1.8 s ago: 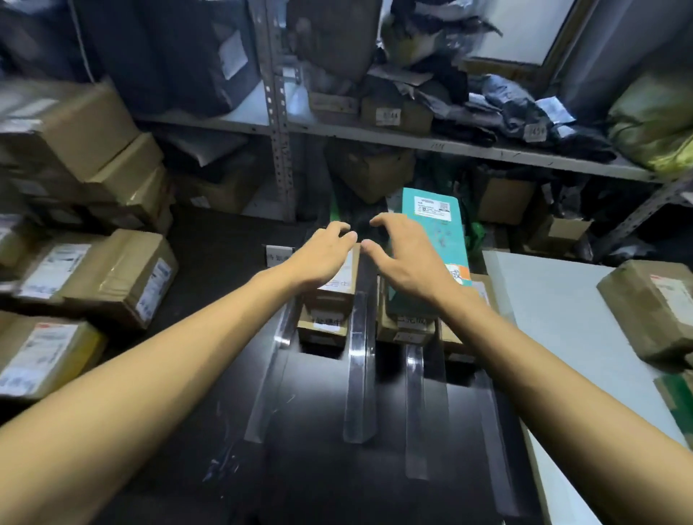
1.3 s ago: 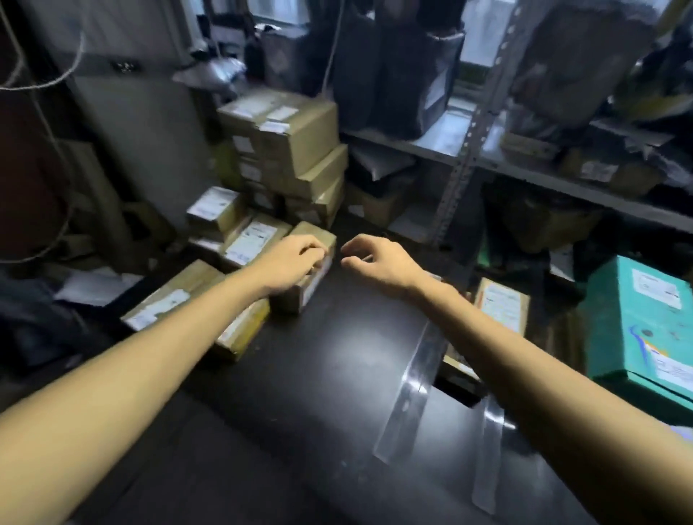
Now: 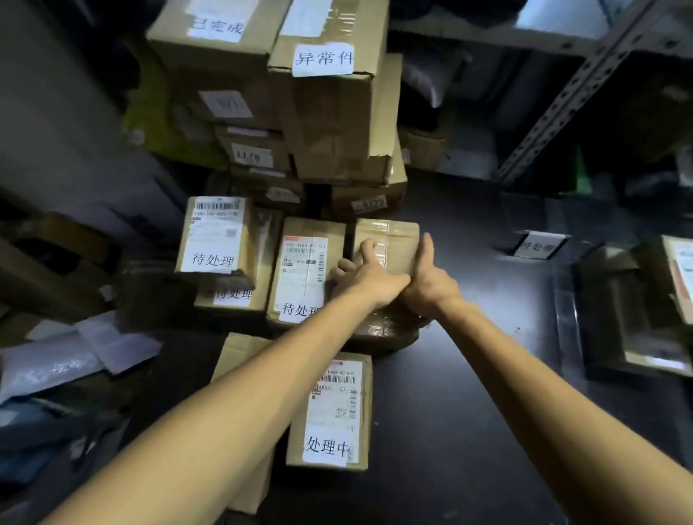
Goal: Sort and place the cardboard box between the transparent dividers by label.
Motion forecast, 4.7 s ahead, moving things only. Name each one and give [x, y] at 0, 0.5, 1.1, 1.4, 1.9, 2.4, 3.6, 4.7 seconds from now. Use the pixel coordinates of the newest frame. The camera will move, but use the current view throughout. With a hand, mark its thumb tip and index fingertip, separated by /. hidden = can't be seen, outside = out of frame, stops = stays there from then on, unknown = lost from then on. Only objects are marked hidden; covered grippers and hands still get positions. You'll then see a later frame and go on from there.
cardboard box with barcode and 异常件 label: [384, 276] [425, 279] [526, 215] [566, 272] outside outside outside outside
left hand: [405, 278]/[370, 244] [444, 256]/[374, 239] [499, 189]/[491, 190] [531, 253]/[518, 245] outside outside outside outside
right hand: [391, 283]/[426, 236] [459, 261]/[452, 245] [586, 209]/[554, 208] [636, 281]/[622, 250] outside outside outside outside

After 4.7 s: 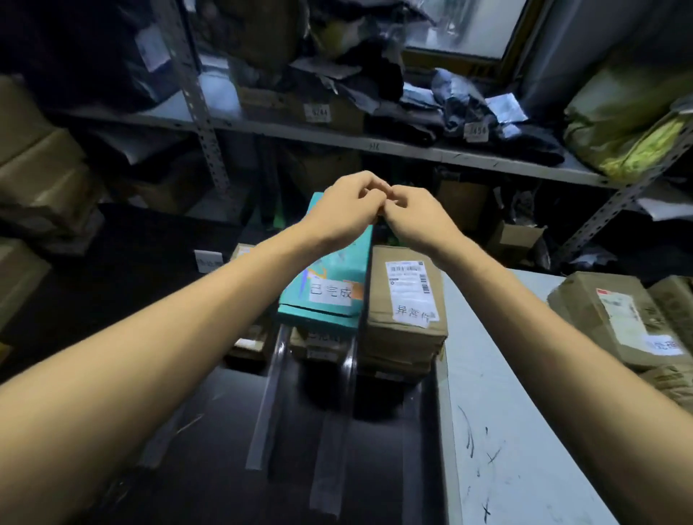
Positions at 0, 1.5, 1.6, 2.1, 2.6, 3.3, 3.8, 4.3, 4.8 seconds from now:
small cardboard box labeled 待处理: outside outside outside outside outside outside [167, 278] [184, 288] [182, 292]
left hand: [376, 195]/[392, 198] outside outside outside outside outside [157, 279]/[156, 270] [168, 292]/[174, 281] [53, 285]/[67, 288]
right hand: [379, 200]/[370, 206] outside outside outside outside outside [131, 289]/[192, 277] [168, 312]/[214, 283] [52, 280]/[83, 270]

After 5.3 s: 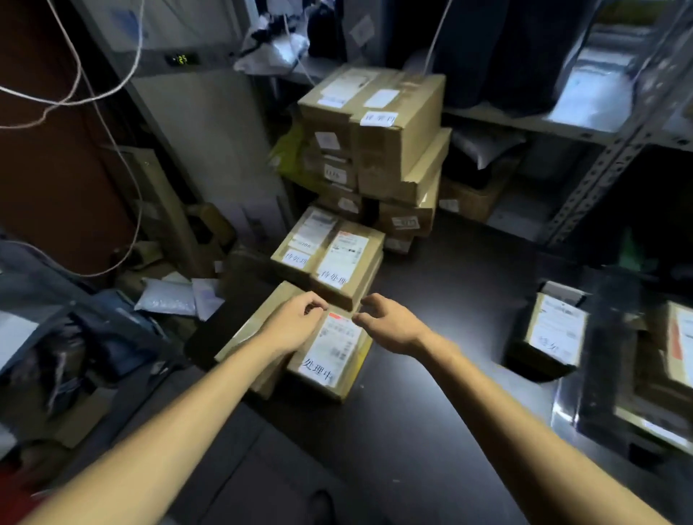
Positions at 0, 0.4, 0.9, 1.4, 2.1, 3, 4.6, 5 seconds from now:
处理中 cardboard box with red-marked shipping label: [332, 352] [331, 348] [348, 352] [576, 400] outside outside stops
long 处理中 cardboard box with torn label: [258, 330] [258, 330] [258, 330] [258, 330] [258, 330] [258, 330] [274, 331] [284, 338]
left hand: [320, 311]/[330, 311] [322, 339]/[327, 324] [332, 335]/[344, 316] [543, 381]/[578, 337] outside outside [275, 336]/[264, 304] [289, 347]/[286, 319]
right hand: [353, 316]/[360, 302] [332, 352]/[352, 319] [366, 343]/[380, 315] [611, 377]/[656, 330] outside outside [269, 348]/[293, 316] [283, 344]/[312, 313]

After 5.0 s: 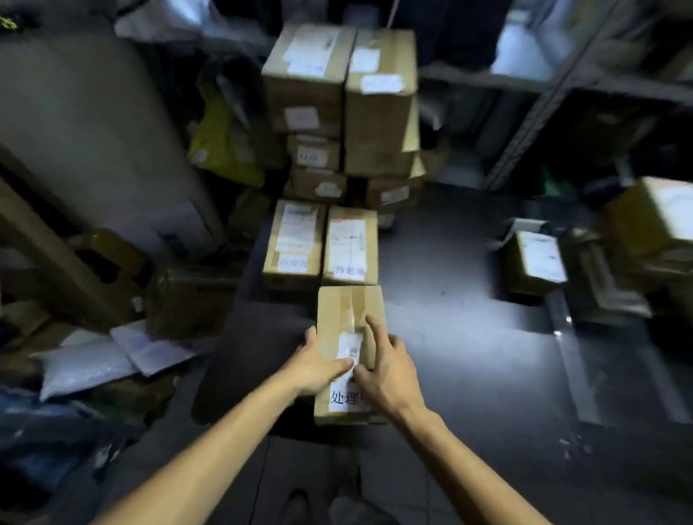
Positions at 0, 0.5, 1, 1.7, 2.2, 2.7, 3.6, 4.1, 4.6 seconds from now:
long 处理中 cardboard box with torn label: [350, 352] [605, 293] outside outside outside outside stops
left hand: [352, 359]/[322, 331] [621, 310]/[584, 250] outside outside/[676, 190] outside/[690, 173] [683, 175]/[670, 174] [396, 162]/[407, 159] [355, 73]/[349, 75] [375, 53]/[355, 47]
right hand: [353, 358]/[366, 314] [639, 321]/[677, 270] outside outside outside outside [443, 156]/[430, 154] [389, 76]/[407, 67] [409, 65]/[407, 55]

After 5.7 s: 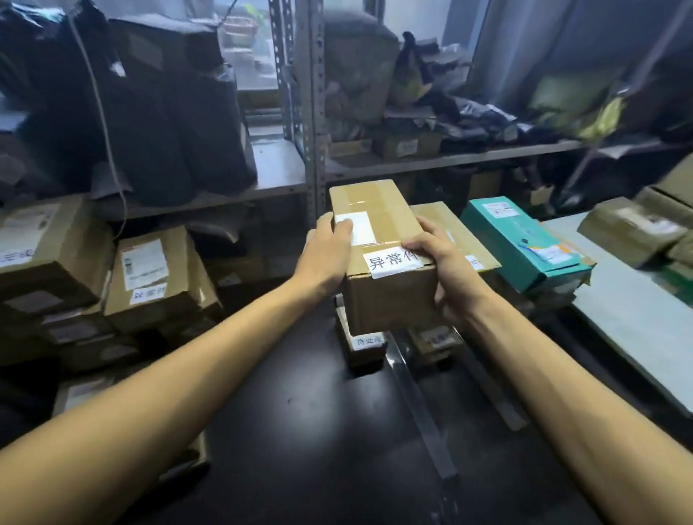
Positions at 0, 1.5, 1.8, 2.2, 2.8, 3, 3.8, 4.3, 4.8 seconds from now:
tall taped cardboard box labeled 异常件: [384, 251] [559, 188] [535, 210] [533, 217] [535, 206] stops
left hand: [345, 213]/[341, 209] [565, 167]/[548, 165] [545, 194]/[530, 198] [546, 204]/[528, 200] [579, 191]/[549, 200] [541, 219]/[527, 217] [234, 377]/[244, 364] [121, 306]/[134, 294] [144, 296]/[155, 286]
right hand: [398, 242]/[396, 219] [617, 171]/[588, 171] [570, 204]/[564, 197] [569, 208]/[563, 201] [583, 190]/[568, 193] [563, 209]/[546, 212] [284, 343]/[262, 346] [178, 288]/[175, 281] [155, 282]/[173, 253]

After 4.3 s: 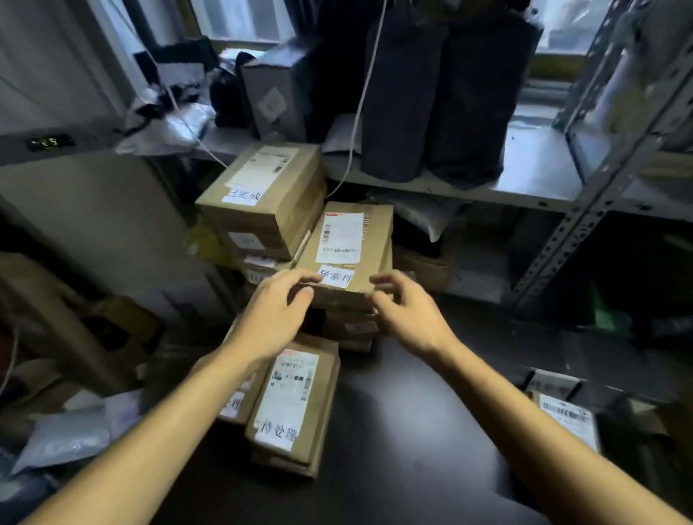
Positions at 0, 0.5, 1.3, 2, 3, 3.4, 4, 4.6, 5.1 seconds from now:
wide flat cardboard box labeled 异常件: [346, 251] [345, 249] [439, 344] outside hidden hidden hidden outside outside
left hand: [307, 287]/[323, 277] [329, 277]/[342, 267] [409, 328]/[402, 288] outside unknown
right hand: [367, 293]/[366, 279] [344, 264]/[372, 237] [464, 388]/[492, 338] unknown

